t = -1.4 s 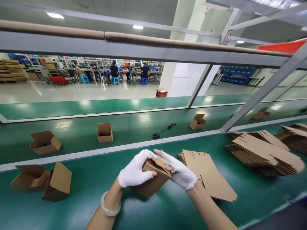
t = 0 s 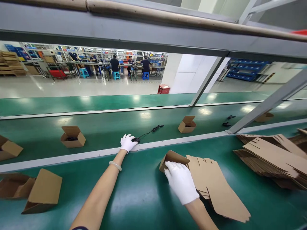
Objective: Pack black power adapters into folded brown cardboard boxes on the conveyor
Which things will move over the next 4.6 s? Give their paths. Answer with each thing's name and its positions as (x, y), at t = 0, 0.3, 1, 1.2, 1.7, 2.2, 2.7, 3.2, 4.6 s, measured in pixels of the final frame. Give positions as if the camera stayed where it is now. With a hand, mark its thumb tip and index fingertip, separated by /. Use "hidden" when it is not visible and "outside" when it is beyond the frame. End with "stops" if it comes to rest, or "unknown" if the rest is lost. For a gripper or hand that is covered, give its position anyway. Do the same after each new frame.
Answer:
brown cardboard box: (173, 162) (174, 169) (174, 169) (174, 169) (174, 169) (173, 166) (174, 170) (175, 168) (148, 131)
black power adapter: (136, 140) (130, 142) (98, 154) (98, 150) (136, 172) (179, 156) (173, 168) (172, 169) (150, 134)
left hand: (136, 141)/(134, 137) (132, 144)/(129, 141) (107, 143)/(114, 136) (103, 144)/(110, 137) (144, 160)/(146, 152) (165, 160)/(163, 148) (165, 162)/(169, 156) (163, 163)/(166, 155) (143, 129)/(143, 126)
right hand: (169, 168)/(165, 166) (153, 173)/(147, 172) (117, 184)/(118, 165) (114, 188)/(113, 187) (146, 159)/(145, 155) (183, 154)/(180, 152) (171, 162)/(171, 163) (170, 169)/(169, 165) (210, 159)/(213, 166)

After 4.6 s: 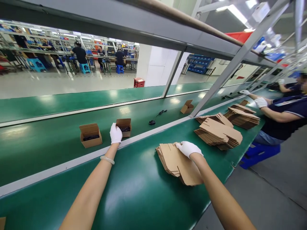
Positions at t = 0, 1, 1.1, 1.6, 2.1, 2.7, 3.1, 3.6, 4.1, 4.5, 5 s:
brown cardboard box: (124, 128) (97, 139) stops
black power adapter: (125, 130) (98, 140) stops
brown cardboard box: (181, 162) (140, 176) (136, 180) (134, 187) (139, 178) (128, 201) (120, 160) (141, 154) (137, 160) stops
black power adapter: (152, 122) (152, 122) (152, 122) (152, 122) (152, 122) (152, 122) (152, 122) (103, 139) (96, 138) (88, 137) (124, 142)
left hand: (117, 127)/(118, 123) (126, 144)/(134, 144) (124, 145)/(134, 145) (143, 180)/(140, 145) (142, 176)/(136, 164) (141, 182)/(136, 170) (110, 141)/(114, 139) (100, 142)/(93, 135) unknown
right hand: (178, 142)/(180, 146) (151, 151)/(147, 147) (144, 152)/(142, 151) (138, 160)/(145, 167) (153, 149)/(144, 141) (136, 171)/(130, 165) (134, 168)/(129, 166) (144, 157)/(140, 158) (123, 164)/(118, 156) (87, 194)/(84, 184) (115, 151)/(117, 141)

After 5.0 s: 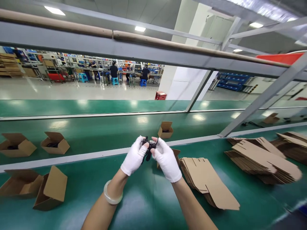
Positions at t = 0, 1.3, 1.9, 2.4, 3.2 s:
brown cardboard box: (172, 158) (172, 160) (170, 161) (157, 134) (145, 132)
black power adapter: (149, 146) hidden (162, 157) (159, 135) hidden
brown cardboard box: (210, 181) (210, 181) (210, 181) (207, 181) (200, 180)
left hand: (148, 141)/(147, 140) (164, 162)/(166, 153) (162, 162)/(163, 153) (151, 133)/(151, 132) (157, 137)/(149, 136)
right hand: (153, 146)/(152, 140) (167, 162)/(165, 162) (166, 164)/(164, 166) (207, 162)/(210, 165) (205, 158)/(206, 163)

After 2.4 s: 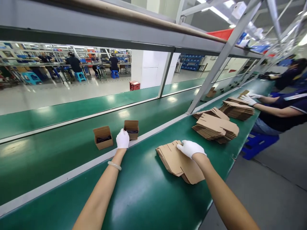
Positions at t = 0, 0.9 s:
brown cardboard box: (131, 130) (118, 132)
brown cardboard box: (181, 162) (172, 171)
left hand: (125, 131)/(125, 130) (131, 133)/(124, 134)
right hand: (179, 144)/(182, 145) (173, 145)/(176, 150)

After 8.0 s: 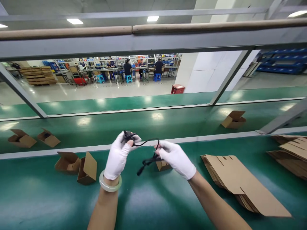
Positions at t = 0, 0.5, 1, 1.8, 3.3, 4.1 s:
brown cardboard box: (163, 163) (163, 163) (169, 159) (171, 157) (175, 158) (173, 154)
black power adapter: (128, 137) (156, 150) (177, 149) (168, 156) (166, 158) hidden
left hand: (132, 138)/(132, 133) (159, 151)/(157, 142) (168, 163)/(167, 151) (164, 160)/(164, 152) (166, 163)/(167, 156) (164, 160)/(163, 151)
right hand: (157, 149)/(155, 151) (162, 148)/(158, 146) (180, 148)/(176, 147) (170, 160)/(168, 157) (170, 162)/(169, 163) (173, 166)/(170, 165)

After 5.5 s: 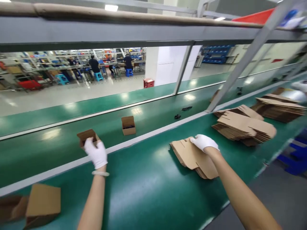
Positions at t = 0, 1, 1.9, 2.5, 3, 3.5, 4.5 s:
brown cardboard box: (88, 139) (23, 167) stops
brown cardboard box: (196, 157) (143, 166) (146, 168) (147, 172) (148, 176) (149, 148) (159, 144)
black power adapter: (177, 117) (177, 117) (177, 117) (177, 117) (177, 117) (177, 117) (107, 133)
left hand: (99, 140)/(93, 136) (132, 141)/(135, 146) (149, 163)/(146, 154) (150, 165)/(146, 156) (152, 165)/(150, 157) (135, 140)/(137, 140) (103, 130)/(108, 127)
right hand: (193, 137)/(196, 143) (151, 144)/(147, 143) (158, 149)/(155, 145) (154, 153)/(143, 146) (153, 155)/(147, 156) unknown

